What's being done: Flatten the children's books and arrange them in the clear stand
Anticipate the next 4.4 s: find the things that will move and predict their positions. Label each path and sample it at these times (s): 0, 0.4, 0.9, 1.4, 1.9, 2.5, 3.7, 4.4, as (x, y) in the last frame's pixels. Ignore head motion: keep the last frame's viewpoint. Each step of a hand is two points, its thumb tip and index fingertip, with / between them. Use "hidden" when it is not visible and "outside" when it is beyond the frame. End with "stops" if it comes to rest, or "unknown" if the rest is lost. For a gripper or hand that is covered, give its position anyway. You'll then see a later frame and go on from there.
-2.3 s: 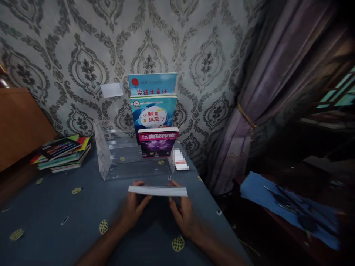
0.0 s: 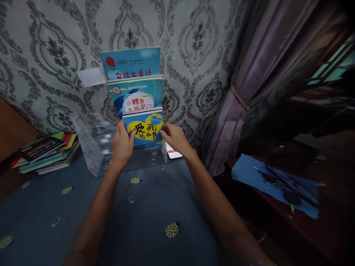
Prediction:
left hand: (134, 129)/(125, 120) (134, 134)/(128, 127) (133, 137)/(131, 136) (133, 137)/(131, 137) (132, 137)/(130, 130) (131, 136)/(126, 119) (130, 136)/(124, 119) (131, 134)/(129, 125)
right hand: (161, 131)/(160, 131) (161, 129)/(161, 122) (161, 129)/(157, 128) (161, 130)/(158, 129) (160, 130)/(158, 127) (160, 127)/(158, 119) stops

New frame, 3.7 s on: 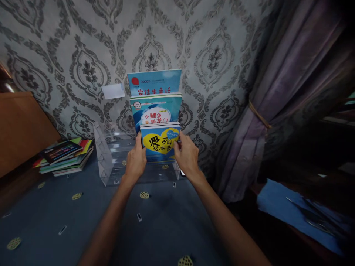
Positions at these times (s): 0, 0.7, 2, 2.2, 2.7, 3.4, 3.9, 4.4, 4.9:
Earth book with black back cover: (61, 151) (61, 151) (61, 151) (61, 151) (61, 151) (55, 151) (57, 153) (50, 177) (72, 204)
right hand: (176, 142)/(174, 131) (178, 142)/(173, 133) (122, 211)/(122, 218) (117, 218)/(119, 227) unknown

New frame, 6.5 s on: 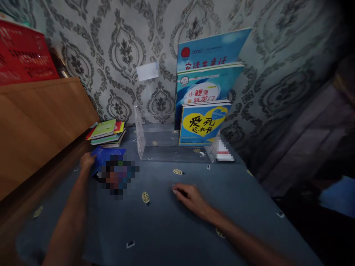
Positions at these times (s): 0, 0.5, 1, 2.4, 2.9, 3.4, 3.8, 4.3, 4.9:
Earth book with black back cover: (115, 175) (115, 175) (119, 175) (169, 202) (183, 205) (184, 206) (195, 205) (194, 198) (200, 199)
right hand: (174, 190)/(172, 196) (175, 191)/(173, 196) (174, 190)/(171, 195) (176, 189)/(173, 191) (172, 204)/(164, 189) (189, 203)/(183, 186) (196, 200)/(194, 184) (213, 203)/(208, 194) (214, 194)/(209, 183)

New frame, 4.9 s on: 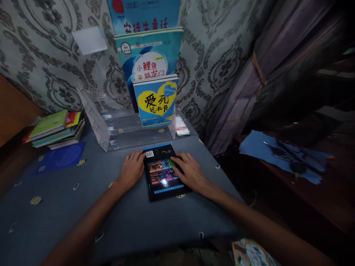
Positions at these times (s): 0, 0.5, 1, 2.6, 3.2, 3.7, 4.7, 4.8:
left hand: (140, 161)/(146, 155) (142, 158)/(147, 155) (143, 161)/(148, 155) (175, 168)/(179, 162) (183, 187)/(190, 184) (182, 194)/(192, 191) (147, 153)/(148, 153) (148, 154)/(148, 154)
right hand: (174, 165)/(170, 157) (149, 166)/(144, 157) (165, 149)/(161, 145) (171, 148)/(164, 145) (170, 148)/(164, 145) unknown

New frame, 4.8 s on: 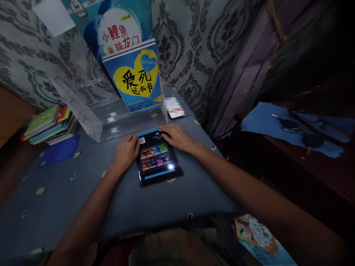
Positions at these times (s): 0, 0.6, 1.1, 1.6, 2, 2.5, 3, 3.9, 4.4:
Earth book with black back cover: (157, 157) (156, 155) (160, 177) (164, 197) (136, 154) (149, 160) (151, 158) stops
left hand: (139, 141)/(140, 141) (167, 187)/(160, 160) (168, 230)/(165, 185) (148, 231)/(163, 212) (112, 156)/(112, 156) (136, 137)/(131, 136) (131, 141)/(135, 139) (135, 143)/(141, 141) (148, 137)/(157, 131)
right hand: (162, 134)/(156, 131) (162, 134)/(157, 132) (160, 148)/(156, 147) (165, 164)/(160, 162) (165, 161)/(164, 161) (163, 170)/(171, 171) (162, 166)/(172, 167) (162, 135)/(155, 132) (166, 133)/(160, 120)

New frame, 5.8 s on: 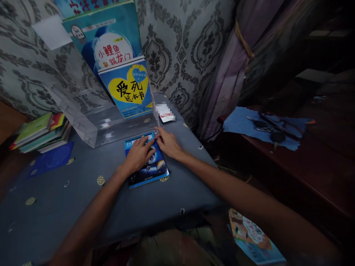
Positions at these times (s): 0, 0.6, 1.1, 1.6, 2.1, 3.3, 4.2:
left hand: (154, 150)/(155, 140) (154, 151)/(158, 144) (156, 154)/(160, 147) (156, 154)/(160, 148) (159, 159)/(164, 153) (161, 169)/(167, 165) (161, 189)/(166, 178)
right hand: (158, 139)/(152, 129) (155, 139)/(148, 138) (157, 140)/(148, 138) (157, 138)/(150, 136) (156, 139)/(151, 138) (157, 148)/(155, 152) (169, 179)/(159, 174)

